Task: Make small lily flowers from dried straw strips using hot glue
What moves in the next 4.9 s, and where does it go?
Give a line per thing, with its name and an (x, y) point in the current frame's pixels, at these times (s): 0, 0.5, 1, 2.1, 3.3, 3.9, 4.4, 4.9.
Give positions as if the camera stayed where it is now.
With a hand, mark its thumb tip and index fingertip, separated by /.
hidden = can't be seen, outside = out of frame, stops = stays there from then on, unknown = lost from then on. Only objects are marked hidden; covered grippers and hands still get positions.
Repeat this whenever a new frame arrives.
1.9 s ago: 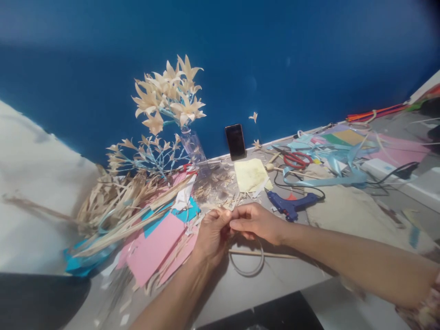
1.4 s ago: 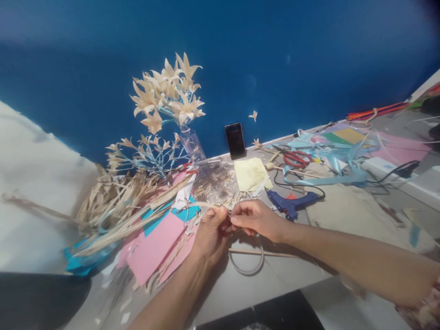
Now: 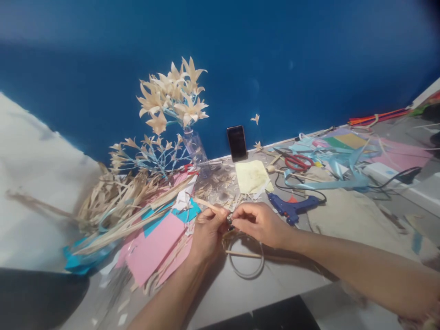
black-handled scissors: hidden hidden hidden hidden (229, 222) (236, 217) (236, 220) (236, 214)
thin wire flower stem: (229, 218) (229, 216) (229, 217) (233, 213) (198, 197) (194, 205) (207, 210) (210, 214)
narrow dried straw strip: (206, 204) (206, 204) (207, 204) (214, 203) (207, 218) (202, 213) (206, 194) hidden
left hand: (228, 209)/(223, 221) (226, 207)/(222, 220) (231, 208)/(223, 220) (236, 214)/(232, 216) (207, 205)/(202, 209) (201, 212)/(198, 215) (211, 214)/(207, 219) (208, 209)/(206, 215)
right hand: (234, 225)/(234, 227) (235, 218)/(238, 230) (229, 222)/(233, 226) (232, 218)/(236, 221) (236, 224)/(233, 224) (232, 231)/(237, 223) (234, 237)/(243, 230) (240, 222)/(240, 211)

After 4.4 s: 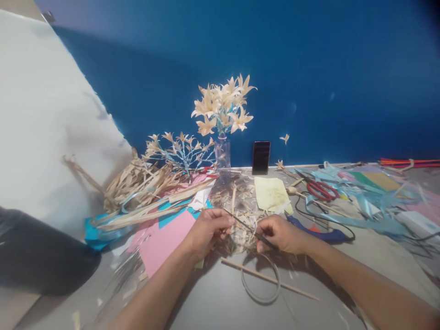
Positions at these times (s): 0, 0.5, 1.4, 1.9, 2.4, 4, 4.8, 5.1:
thin wire flower stem: (232, 215) (237, 220) (243, 225) (255, 269) (261, 281) hidden (235, 207) (235, 208)
left hand: (236, 220)/(231, 225) (237, 216)/(232, 221) (243, 225)/(239, 222) (262, 281)/(260, 285) (267, 291)/(259, 286) unknown
right hand: (254, 252)/(263, 246) (256, 237)/(257, 226) (250, 230)/(251, 223) (262, 278)/(260, 287) (265, 300)/(260, 291) unknown

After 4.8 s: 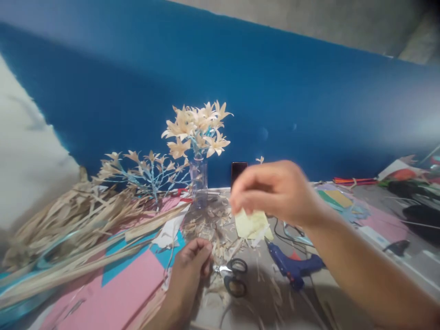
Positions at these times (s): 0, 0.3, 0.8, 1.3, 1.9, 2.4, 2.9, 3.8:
thin wire flower stem: (211, 242) (212, 245) (212, 243) (210, 242) (209, 239) (211, 245) (217, 246) (222, 253)
small straw petal: hidden hidden hidden hidden (219, 194) (225, 246) (232, 247) (234, 247)
left hand: (212, 242)/(209, 253) (215, 245)/(211, 256) (214, 247)/(212, 257) (211, 245)/(208, 254) (212, 243)/(208, 253) (216, 252)/(213, 255) (220, 252)/(216, 254) (223, 254)/(220, 256)
right hand: (231, 190)/(230, 195) (231, 197)/(229, 197) (222, 203)/(222, 197) (224, 201)/(225, 198) (214, 193)/(217, 192) (227, 236)/(233, 244) (237, 239)/(234, 241) (235, 249)/(241, 256)

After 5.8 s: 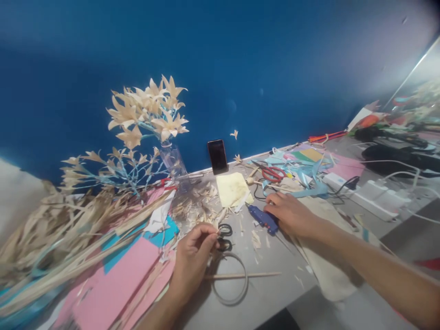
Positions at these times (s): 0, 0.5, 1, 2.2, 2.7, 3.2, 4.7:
blue hot glue gun: (265, 219) (257, 229) (253, 232) (254, 244) (262, 212) (265, 211) (265, 211)
thin wire flower stem: (218, 232) (222, 234) (221, 237) (222, 238) (222, 236) (218, 233) (206, 230)
left hand: (215, 233)/(217, 237) (218, 237)/(223, 243) (219, 238)/(223, 243) (221, 238)/(221, 242) (219, 237)/(219, 239) (216, 236)/(217, 239) (202, 234)/(209, 233)
right hand: (279, 217)/(267, 216) (260, 241)/(250, 230) (256, 242)/(249, 235) (260, 241)/(249, 234) (274, 207)/(260, 205) (224, 231)/(225, 230) (225, 231)/(227, 231)

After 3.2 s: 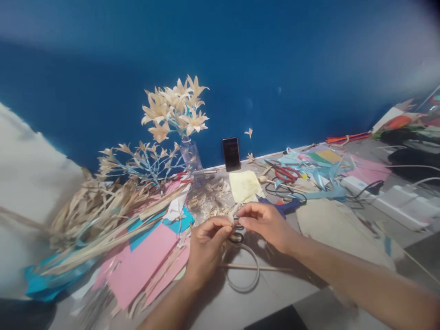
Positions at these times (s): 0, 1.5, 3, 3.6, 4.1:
thin wire flower stem: (233, 224) (223, 220) (232, 234) (232, 237) (235, 239)
small straw petal: (236, 219) (233, 219) (238, 232) stops
left hand: (231, 226)/(232, 228) (219, 223)/(226, 222) (233, 234)/(235, 236) (235, 239)/(234, 242) (233, 241)/(237, 248)
right hand: (240, 222)/(240, 221) (240, 222)/(242, 223) (244, 230)/(242, 232) stops

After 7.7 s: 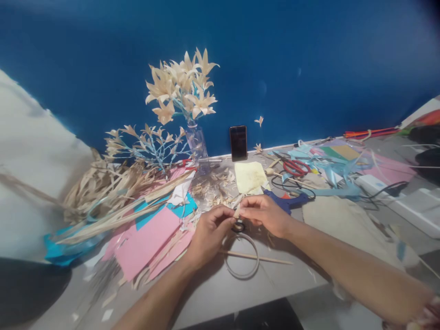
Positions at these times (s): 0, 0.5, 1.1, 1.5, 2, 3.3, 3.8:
thin wire flower stem: (234, 216) (223, 209) (207, 197) (205, 198) (210, 200) (223, 211) (224, 210)
small straw petal: (237, 211) (221, 200) (204, 188) (203, 189) (206, 190) (222, 200) (223, 200)
small straw petal: hidden hidden hidden (229, 174) (225, 199) (228, 207) (229, 206)
left hand: (236, 218)/(239, 221) (229, 211)/(223, 213) (212, 198)/(208, 202) (210, 197)/(208, 204) (214, 198)/(211, 205) (229, 210)/(227, 212) (229, 209)/(228, 215)
right hand: (237, 212)/(241, 217) (239, 208)/(241, 213) (241, 185)/(242, 188) (234, 179)/(231, 180) (227, 200)/(227, 196) (230, 203)/(231, 207) (231, 205)/(231, 209)

